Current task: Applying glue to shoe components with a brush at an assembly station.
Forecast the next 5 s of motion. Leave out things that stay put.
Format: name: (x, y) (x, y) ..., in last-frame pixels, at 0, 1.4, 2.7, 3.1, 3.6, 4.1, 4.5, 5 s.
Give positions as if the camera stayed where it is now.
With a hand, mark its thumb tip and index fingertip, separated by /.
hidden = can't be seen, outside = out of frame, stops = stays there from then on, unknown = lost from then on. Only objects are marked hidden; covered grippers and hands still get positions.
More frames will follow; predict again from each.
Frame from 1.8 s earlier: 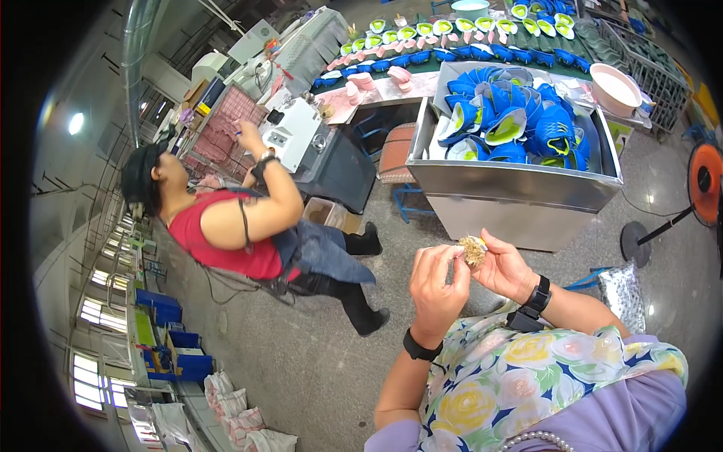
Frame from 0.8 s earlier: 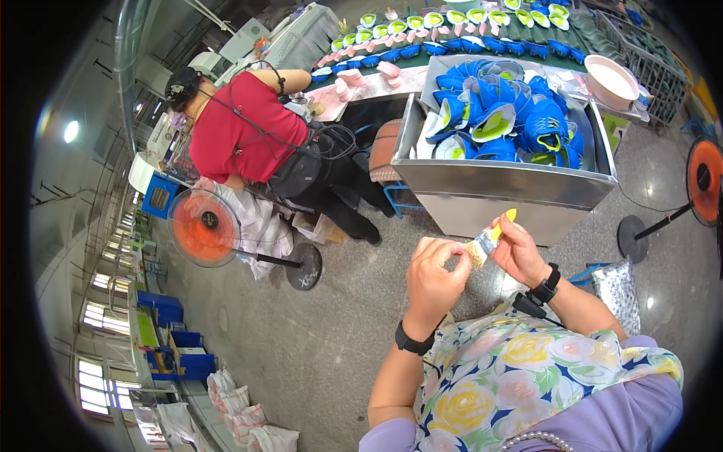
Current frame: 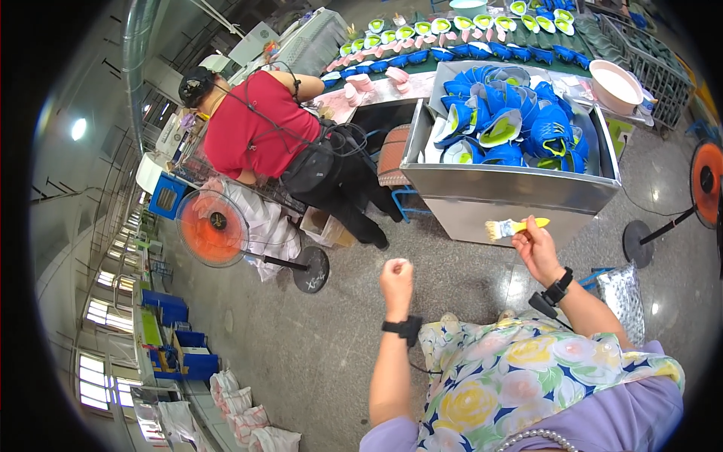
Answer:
yellow-handled glue brush: (515, 227) (512, 253) (515, 244) (517, 243) (521, 238) (521, 237) (521, 237) (522, 222)
left hand: (409, 263)/(408, 261) (497, 267)/(494, 258) (507, 269)/(511, 258) (512, 272)/(520, 260) (518, 263)/(521, 251) (517, 257)/(519, 249) (512, 254)/(514, 246) (500, 245)/(500, 238)
right hand: (531, 216)/(519, 224) (523, 234)/(508, 247) (528, 234)/(514, 238) (529, 232)/(511, 235) (530, 226)/(513, 231) (531, 226)/(515, 230) (533, 223)/(518, 226) (533, 216)/(525, 219)

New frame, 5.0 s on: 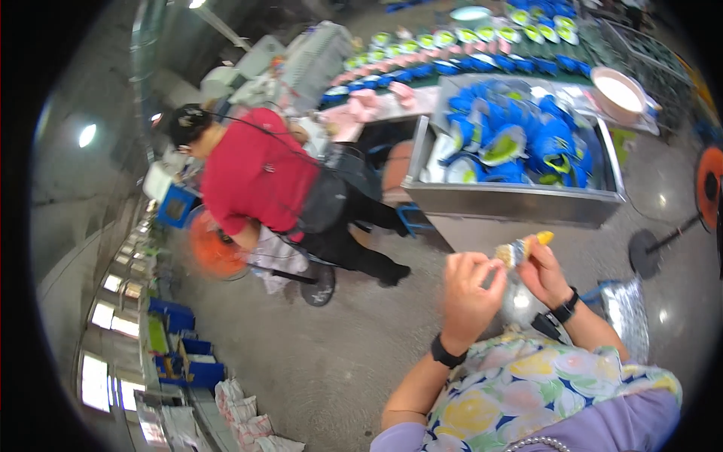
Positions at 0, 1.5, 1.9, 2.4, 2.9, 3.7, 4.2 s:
yellow-handled glue brush: (522, 249) (490, 259) (527, 248) (510, 256) (519, 266) stops
left hand: (499, 272)/(498, 265) (460, 266)/(456, 270) (409, 291)/(411, 298) (449, 278)/(443, 283) (511, 296)/(520, 283) (508, 291)/(510, 286) (491, 289)/(491, 286)
right hand: (533, 241)/(525, 244) (492, 260)/(490, 256) (528, 244)/(523, 251) (524, 243)/(514, 255) (531, 247)/(516, 255) (543, 249)/(532, 256) (540, 255)/(526, 261)

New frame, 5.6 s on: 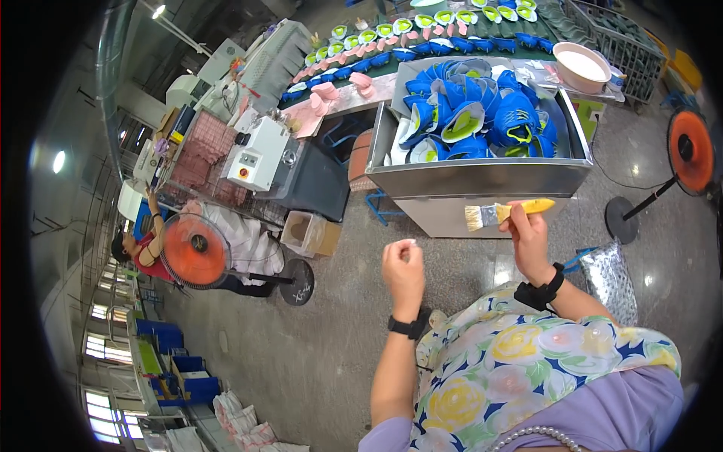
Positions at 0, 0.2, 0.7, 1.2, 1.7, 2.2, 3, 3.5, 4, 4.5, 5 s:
left hand: (419, 245)/(419, 247) (424, 240)/(429, 230) (472, 247)/(481, 223) (494, 254)/(503, 234) (497, 245)/(499, 228) (491, 236)/(490, 230) (459, 237)/(457, 234) (497, 247)/(504, 231) (498, 242)/(495, 237) (503, 247)/(509, 237) (505, 246)/(512, 236)
right hand: (513, 207)/(505, 208) (512, 202)/(504, 212) (514, 202)/(504, 209) (512, 202)/(495, 207) (515, 204)/(497, 209) (514, 206)/(498, 211) (532, 198)/(523, 204) (517, 206)/(497, 210) (527, 205)/(513, 210) stops

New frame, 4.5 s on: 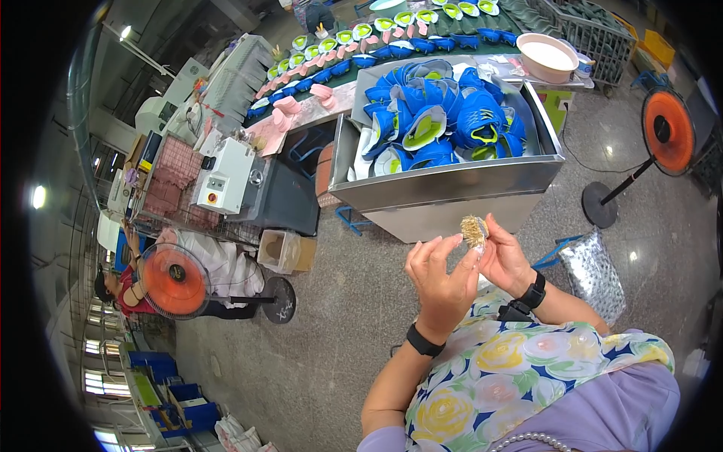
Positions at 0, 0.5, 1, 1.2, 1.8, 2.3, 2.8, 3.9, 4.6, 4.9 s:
yellow-handled glue brush: (476, 231) (476, 231) (472, 234) (471, 236) (473, 234) (467, 233) (460, 230) (454, 235) (456, 236) (462, 239)
left hand: (471, 262)/(476, 253) (473, 261)/(479, 252) (465, 262)/(466, 248) (473, 269)/(476, 254) (473, 268)/(479, 258) (462, 263)/(472, 255) (458, 260)/(461, 251) (452, 255)/(454, 251) (455, 263)/(459, 254) (462, 267)/(469, 260)
right hand: (489, 214)/(478, 220) (489, 214)/(475, 220) (486, 219)/(467, 225) (487, 219)/(465, 225) (488, 218)/(468, 224) (482, 220)/(466, 224) (481, 222)/(467, 229) (473, 223)/(457, 233) stops

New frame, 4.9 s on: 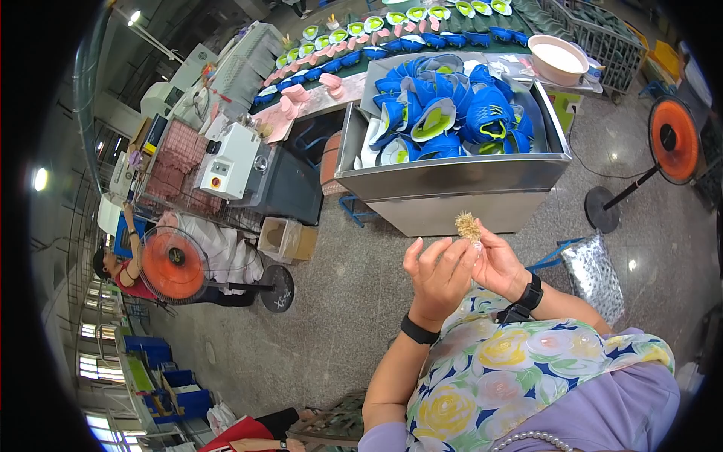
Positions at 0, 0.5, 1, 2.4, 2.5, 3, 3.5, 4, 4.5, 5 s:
yellow-handled glue brush: (469, 228) (472, 227) (479, 224) (441, 237) (440, 239) (445, 261) (446, 277) (464, 279) (468, 281) (462, 284)
left hand: (468, 256)/(476, 249) (470, 253)/(475, 245) (473, 245)/(471, 236) (421, 251)/(421, 248) (420, 253)/(420, 250) (422, 272)/(420, 265) (426, 288)/(425, 287) (443, 289)/(444, 285) (444, 285)/(441, 284) (433, 288)/(428, 288)
right hand: (481, 218)/(459, 225) (484, 217)/(464, 224) (495, 214)/(471, 216) (469, 229)/(449, 233) (468, 231)/(450, 235) (475, 254)/(458, 254) (473, 272)/(455, 272) (494, 275)/(480, 277) (493, 276)/(481, 278) (489, 282)/(476, 285)

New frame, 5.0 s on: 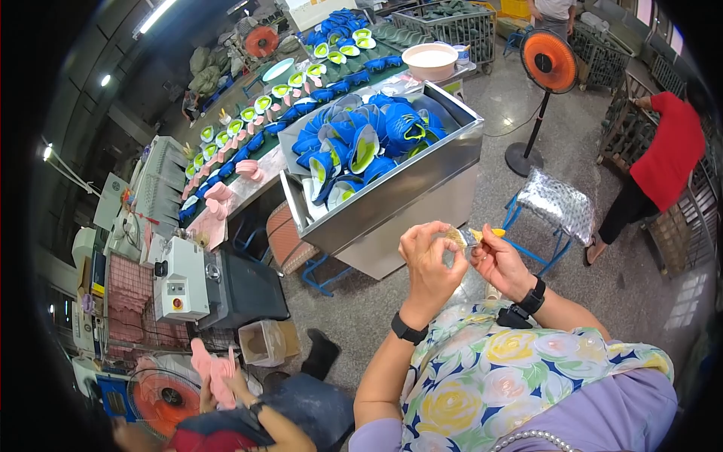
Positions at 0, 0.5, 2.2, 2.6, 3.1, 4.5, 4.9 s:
yellow-handled glue brush: (473, 236) (463, 245) (464, 239) (456, 235) (464, 229) (468, 231) (470, 228)
left hand: (455, 252)/(453, 251) (441, 269)/(437, 266) (453, 248)/(444, 241) (446, 246)/(434, 239) (451, 244)/(442, 233) (420, 246)/(420, 242) (418, 245)/(418, 238)
right hand: (489, 225)/(482, 235) (478, 233)/(471, 245) (476, 220)/(465, 227) (470, 217)/(455, 224) (477, 217)/(467, 221) (463, 237)/(463, 229) (464, 236)/(466, 227)

